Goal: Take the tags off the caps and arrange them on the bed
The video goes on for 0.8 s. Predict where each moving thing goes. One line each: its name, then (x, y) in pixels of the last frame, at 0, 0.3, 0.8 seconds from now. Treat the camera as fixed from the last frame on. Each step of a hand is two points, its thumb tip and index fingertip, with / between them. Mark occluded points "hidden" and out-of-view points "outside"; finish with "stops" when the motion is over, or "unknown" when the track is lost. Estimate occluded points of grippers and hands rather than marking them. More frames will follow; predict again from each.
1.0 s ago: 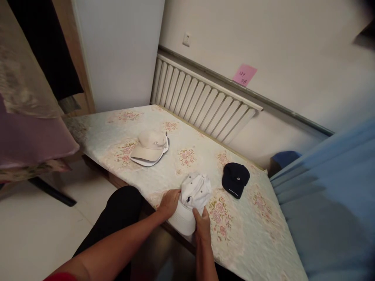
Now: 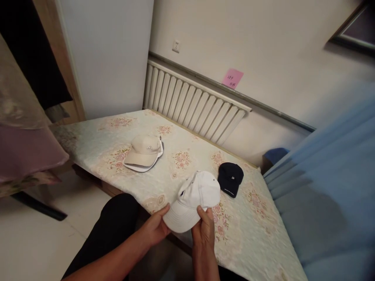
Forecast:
right hand: (198, 205)/(204, 196) (204, 204)/(205, 196) (212, 203)/(217, 194)

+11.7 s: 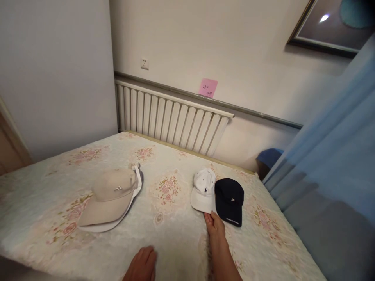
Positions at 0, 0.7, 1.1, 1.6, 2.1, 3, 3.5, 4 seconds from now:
beige baseball cap: (110, 195) (110, 195) (110, 195) (110, 195) (111, 196) (120, 180) (164, 232) (167, 240)
left hand: (148, 264)/(156, 255) (148, 265)/(157, 260) (147, 269)/(156, 263) (149, 255)/(151, 260) (103, 221)/(103, 224) (105, 208)/(105, 210) (151, 265)/(150, 271) (158, 276)/(163, 277)
right hand: (211, 210)/(213, 211) (204, 222)/(206, 219) (195, 243)/(194, 238) (185, 273)/(182, 265) (184, 271)/(181, 264) (185, 272)/(181, 265) (186, 273)/(180, 267) (191, 270)/(188, 262)

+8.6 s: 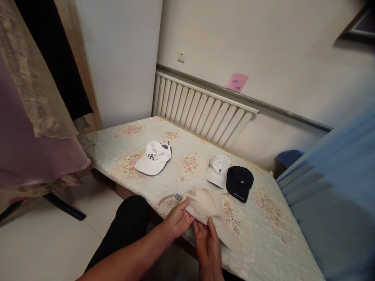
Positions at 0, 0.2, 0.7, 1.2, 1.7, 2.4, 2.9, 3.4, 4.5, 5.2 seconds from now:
beige baseball cap: (206, 212) (207, 211) (209, 211) (214, 214) (217, 209) (216, 209) (215, 205) (212, 203) (199, 205) (201, 207)
left hand: (190, 197)/(195, 196) (189, 197)/(194, 194) (192, 197)/(194, 192) (201, 208)/(201, 199) (196, 240)/(196, 238) (184, 211)/(188, 208) (192, 232)/(188, 203) (189, 213)/(186, 201) (177, 217)/(179, 212) (178, 217)/(177, 210)
right hand: (213, 215)/(210, 205) (214, 215)/(213, 205) (220, 216)/(221, 206) (210, 212)/(214, 203) (223, 207)/(219, 202) (223, 205)/(221, 198) (224, 201)/(219, 194) (221, 202)/(218, 194) (184, 227)/(183, 215) (180, 229)/(176, 215)

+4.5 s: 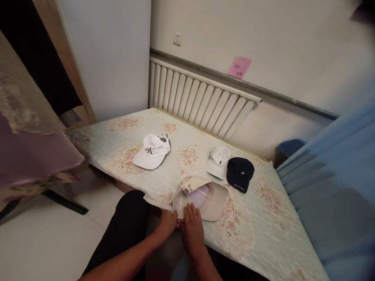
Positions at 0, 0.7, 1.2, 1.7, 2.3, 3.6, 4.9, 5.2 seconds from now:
left hand: (178, 211)/(179, 205) (178, 210)/(178, 203) (178, 210)/(177, 205) (176, 209)/(178, 205) (184, 200)/(183, 200) (186, 205)/(184, 201) (183, 209)/(185, 210) (180, 222)/(183, 218)
right hand: (185, 220)/(183, 208) (181, 222)/(177, 208) (189, 223)/(187, 208) (192, 218)/(190, 206) (190, 210)/(187, 209) (194, 221)/(188, 206) (188, 221)/(189, 207) (188, 221)/(190, 207)

